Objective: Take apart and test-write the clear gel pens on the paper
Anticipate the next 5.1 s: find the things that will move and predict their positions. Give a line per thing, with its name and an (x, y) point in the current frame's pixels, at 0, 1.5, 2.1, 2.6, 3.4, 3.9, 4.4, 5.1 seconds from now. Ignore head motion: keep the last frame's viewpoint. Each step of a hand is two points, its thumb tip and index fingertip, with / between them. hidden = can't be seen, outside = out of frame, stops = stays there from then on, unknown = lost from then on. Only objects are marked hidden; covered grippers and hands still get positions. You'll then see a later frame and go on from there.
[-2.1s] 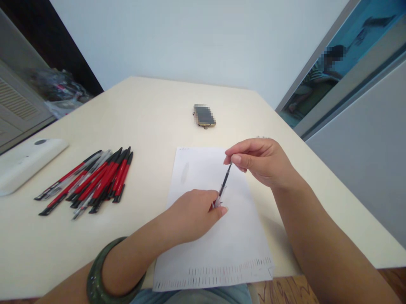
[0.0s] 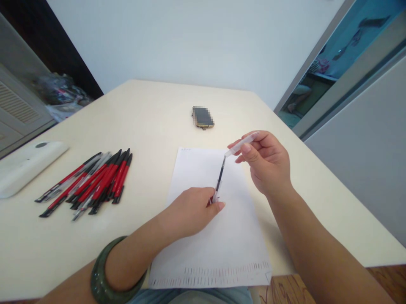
clear gel pen with black refill: (218, 185) (211, 178) (213, 173) (214, 174) stops
translucent pen grip barrel: (240, 146) (234, 151) (230, 154) (229, 156) (226, 160) (225, 164) stops
left hand: (222, 203)/(213, 209) (216, 181)/(215, 193) (214, 177)/(216, 187) (214, 174)/(218, 185) (212, 174)/(220, 185) (214, 179)/(214, 188) (215, 177)/(214, 185) (215, 178)/(215, 185)
right hand: (245, 146)/(246, 142) (235, 152)/(236, 152) (232, 154)/(234, 157) (229, 156)/(232, 159) (235, 149)/(229, 152) (235, 150)/(228, 154) (233, 151)/(229, 158) (232, 152)/(227, 155)

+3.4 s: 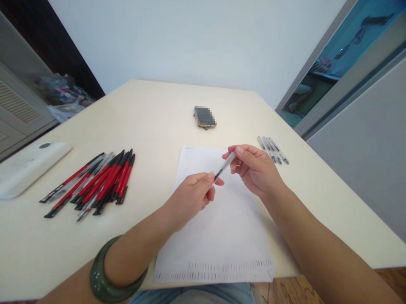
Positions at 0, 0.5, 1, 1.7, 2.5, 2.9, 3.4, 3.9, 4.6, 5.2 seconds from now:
clear gel pen with black refill: (216, 177) (216, 178) (217, 177) (218, 177) (219, 185) (222, 192) (211, 161) (259, 161) (258, 162) (213, 141)
translucent pen grip barrel: (229, 160) (228, 165) (227, 163) (227, 163) (227, 166) (223, 169) (194, 159) (252, 177) (246, 176) (198, 148)
left hand: (215, 175)/(223, 186) (218, 179)/(217, 189) (218, 178)/(218, 186) (219, 178)/(219, 186) (222, 183)/(224, 194) (227, 188)/(226, 199) (205, 165)/(214, 171) (220, 214)/(214, 183) (221, 224)/(215, 187) (223, 226)/(214, 188)
right hand: (239, 150)/(232, 153) (238, 150)/(231, 155) (236, 152)/(232, 159) (236, 153)/(230, 156) (235, 154)/(226, 159) (226, 159)/(221, 164) (227, 169)/(220, 160) (276, 133)/(261, 139) (263, 134)/(253, 140) (202, 139)/(209, 142)

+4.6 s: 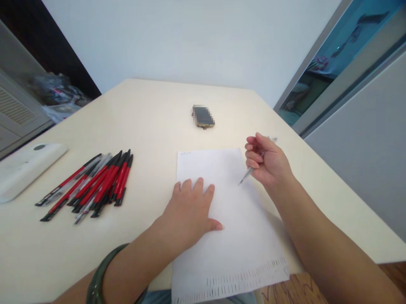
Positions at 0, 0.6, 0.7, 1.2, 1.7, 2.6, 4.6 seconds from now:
clear gel pen with black refill: (258, 161) (212, 141) (211, 143) (211, 145) (209, 145) (210, 144) (218, 141)
translucent pen grip barrel: (246, 176) (198, 148) (198, 150) hidden hidden hidden hidden
right hand: (263, 134)/(253, 140) (201, 139)/(208, 142) (201, 141)/(204, 142) (199, 148)/(198, 150) (198, 150)/(197, 152) (199, 150)/(198, 152) (202, 141)/(204, 141)

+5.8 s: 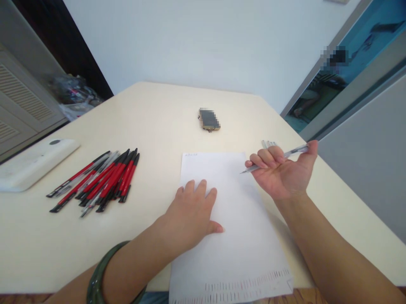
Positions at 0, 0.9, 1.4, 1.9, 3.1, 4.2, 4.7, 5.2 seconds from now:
clear gel pen with black refill: (277, 159) (259, 158) (279, 147) (288, 141) (279, 150) (285, 156) stops
right hand: (320, 141)/(286, 164) (270, 144)/(258, 150) (284, 143)/(288, 144) (290, 145)/(292, 143) (269, 154)/(274, 158) (223, 185)/(226, 191) stops

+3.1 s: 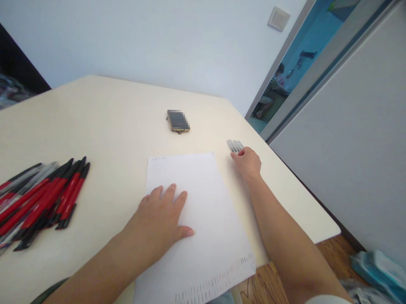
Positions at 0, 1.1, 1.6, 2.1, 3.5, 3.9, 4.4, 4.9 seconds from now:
clear gel pen with black refill: hidden hidden hidden (1, 195) (189, 192) (191, 197) stops
translucent pen grip barrel: hidden hidden hidden (21, 165) (176, 173) (179, 176) stops
left hand: (189, 227)/(186, 194) (105, 172)/(102, 178) (41, 186)/(24, 192) (31, 179)/(12, 187) (172, 161)/(180, 165) (175, 164)/(183, 169) stops
right hand: (235, 153)/(239, 156) (193, 188)/(197, 193) (193, 187)/(196, 191) (193, 186)/(196, 191) (189, 198)/(191, 200) (189, 190)/(181, 199) (189, 191)/(188, 201) (190, 191)/(187, 200)

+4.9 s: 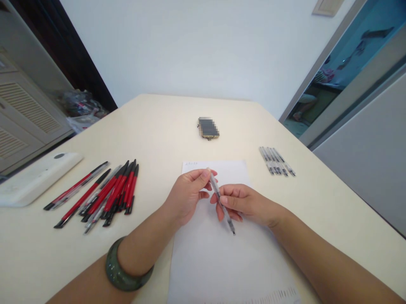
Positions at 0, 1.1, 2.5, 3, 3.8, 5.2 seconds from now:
clear gel pen with black refill: (222, 204) (223, 204) (221, 203) (227, 207) (224, 213) (225, 209)
translucent pen grip barrel: (214, 184) (215, 182) (212, 180) (211, 181) (199, 171) hidden
left hand: (210, 171)/(217, 176) (212, 172)/(219, 174) (211, 170)/(213, 179) (207, 169)/(211, 176) (195, 161)/(201, 164) (216, 185)/(216, 195)
right hand: (222, 199)/(218, 207) (222, 204)/(224, 208) (221, 205)/(223, 207) (222, 196)/(216, 203) (220, 208)/(219, 213) (222, 200)/(222, 206)

